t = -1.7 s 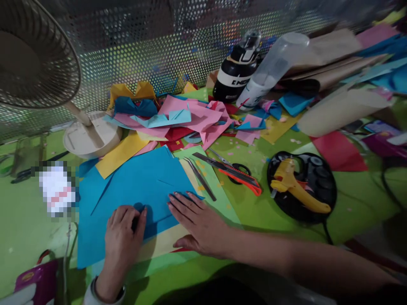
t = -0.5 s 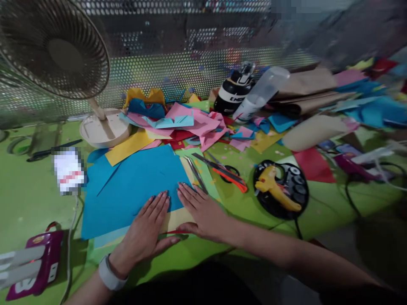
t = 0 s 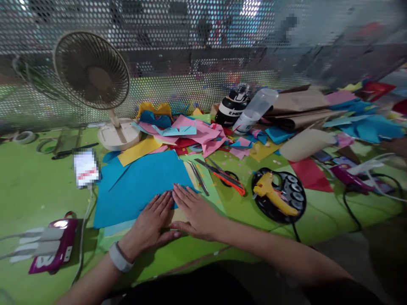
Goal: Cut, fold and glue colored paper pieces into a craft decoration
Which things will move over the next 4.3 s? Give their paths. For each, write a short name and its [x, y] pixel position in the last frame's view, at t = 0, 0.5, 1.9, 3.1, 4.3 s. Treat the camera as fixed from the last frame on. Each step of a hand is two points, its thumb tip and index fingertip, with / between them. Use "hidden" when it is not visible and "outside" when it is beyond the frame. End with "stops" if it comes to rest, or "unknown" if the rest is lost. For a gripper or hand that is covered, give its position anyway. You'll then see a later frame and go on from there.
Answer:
blue paper sheet: [165, 185] [169, 189] [166, 184] [161, 193] [164, 180]
left hand: [180, 236]/[177, 198] [164, 246]/[160, 205] [145, 238]/[146, 206] [144, 220]/[155, 213] [156, 213]/[163, 196]
right hand: [173, 227]/[172, 193] [187, 226]/[186, 193] [176, 179]/[182, 177] [182, 200]/[176, 202] [175, 189]/[182, 192]

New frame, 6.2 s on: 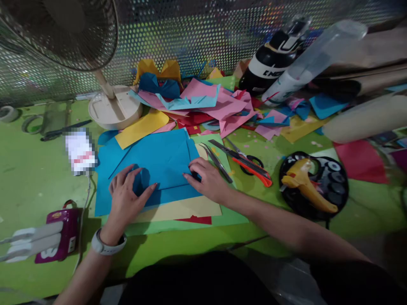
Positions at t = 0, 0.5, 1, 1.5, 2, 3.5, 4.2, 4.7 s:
left hand: [153, 184]/[142, 170] [154, 182]/[142, 165] [153, 182]/[142, 163] [159, 193]/[175, 183] [176, 208]/[180, 182] [169, 222]/[166, 187] [168, 216]/[165, 188] [182, 190]/[163, 197]
right hand: [186, 174]/[191, 177] [187, 174]/[192, 175] [188, 175]/[194, 174] [188, 175]/[193, 175] [188, 175]/[193, 174] [160, 193]/[175, 194] [188, 188]/[203, 188] [174, 191]/[190, 187]

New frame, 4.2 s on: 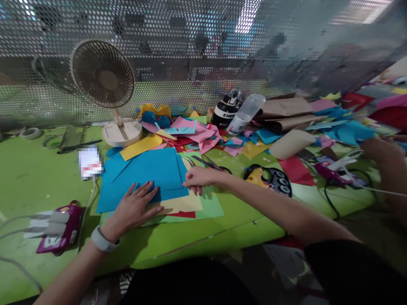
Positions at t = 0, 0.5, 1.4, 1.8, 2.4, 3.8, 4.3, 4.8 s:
orange utility knife: [215, 166] [215, 166] [215, 166] [213, 164] [196, 173] [195, 182] [192, 184] [186, 184]
left hand: [161, 210]/[160, 189] [173, 189]/[158, 196] [161, 182]/[155, 174] [164, 182]/[158, 179] [155, 179]/[152, 180] [162, 185]/[171, 179] [163, 186]/[172, 179] [153, 182]/[159, 181]
right hand: [178, 188]/[190, 188] [167, 191]/[180, 189] [183, 176]/[190, 179] [214, 169]/[216, 167] [204, 177]/[201, 173] [203, 186]/[197, 182] [198, 189]/[194, 185] [193, 189]/[189, 184]

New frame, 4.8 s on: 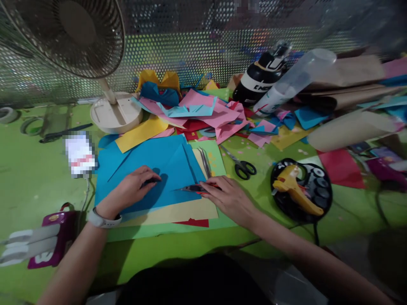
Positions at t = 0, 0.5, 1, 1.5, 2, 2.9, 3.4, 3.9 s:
blue paper sheet: [170, 172] [170, 171] [169, 171] [169, 171] [167, 170] [166, 165] [170, 171] [169, 170]
orange utility knife: [197, 188] [192, 191] [183, 193] [178, 198] [169, 210] [250, 169] stops
blue paper strip: hidden hidden hidden hidden hidden [211, 229] [199, 111] [175, 124]
left hand: [155, 183]/[162, 181] [155, 184]/[162, 181] [155, 184]/[163, 181] [155, 184]/[163, 181] [154, 183]/[161, 181] [161, 186]/[159, 185] [169, 190]/[166, 167] [168, 188]/[166, 170]
right hand: [205, 193]/[199, 185] [201, 197]/[197, 188] [194, 198]/[188, 190] [188, 201]/[182, 193] [183, 210]/[177, 200] [191, 191]/[189, 164] [189, 136]/[186, 131] [174, 132]/[170, 135]

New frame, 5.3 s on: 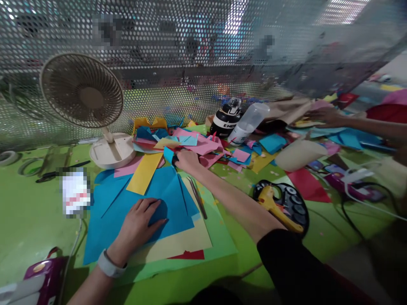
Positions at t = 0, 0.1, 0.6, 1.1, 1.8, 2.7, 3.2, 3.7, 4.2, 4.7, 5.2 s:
blue paper sheet: [165, 202] [164, 202] [166, 203] [165, 198] [162, 197] [163, 204] [156, 197] [156, 210] [160, 214] [160, 206] [160, 230]
blue paper strip: [169, 156] [169, 166] stops
left hand: [165, 219]/[162, 202] [165, 220]/[163, 203] [158, 211]/[163, 203] [160, 215]/[157, 195] [144, 198]/[139, 195] [153, 201]/[152, 195] [145, 196]/[141, 191] [149, 200]/[147, 196] [153, 205]/[153, 201] [148, 201]/[145, 197] [157, 211]/[158, 201]
right hand: [174, 160]/[177, 156] [172, 161]/[176, 157] [186, 181]/[173, 177] [179, 180]/[173, 180] [183, 190]/[186, 190] [177, 207]/[184, 206] [191, 188]/[186, 175] [183, 212]/[169, 216] [179, 225]/[169, 226] [192, 193]/[180, 182] [176, 228]/[171, 222]

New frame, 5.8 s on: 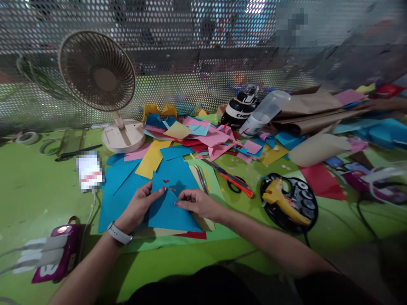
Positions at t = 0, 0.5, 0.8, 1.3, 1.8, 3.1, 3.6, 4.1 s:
blue paper sheet: [169, 210] [164, 201] [158, 243] [169, 197] [172, 199] [173, 198] [175, 197] [178, 197]
left hand: [167, 191]/[167, 183] [162, 187]/[160, 185] [171, 224]/[174, 212] [168, 212]/[176, 203] [166, 210]/[168, 210] [193, 239]/[183, 199] [191, 236]/[183, 199] [191, 235]/[182, 197]
right hand: [175, 207]/[180, 206] [176, 206]/[180, 207] [181, 216]/[170, 216] [186, 196]/[181, 190] [184, 205]/[183, 205] [183, 199]/[186, 203] [181, 198]/[186, 200] [187, 193]/[196, 195]

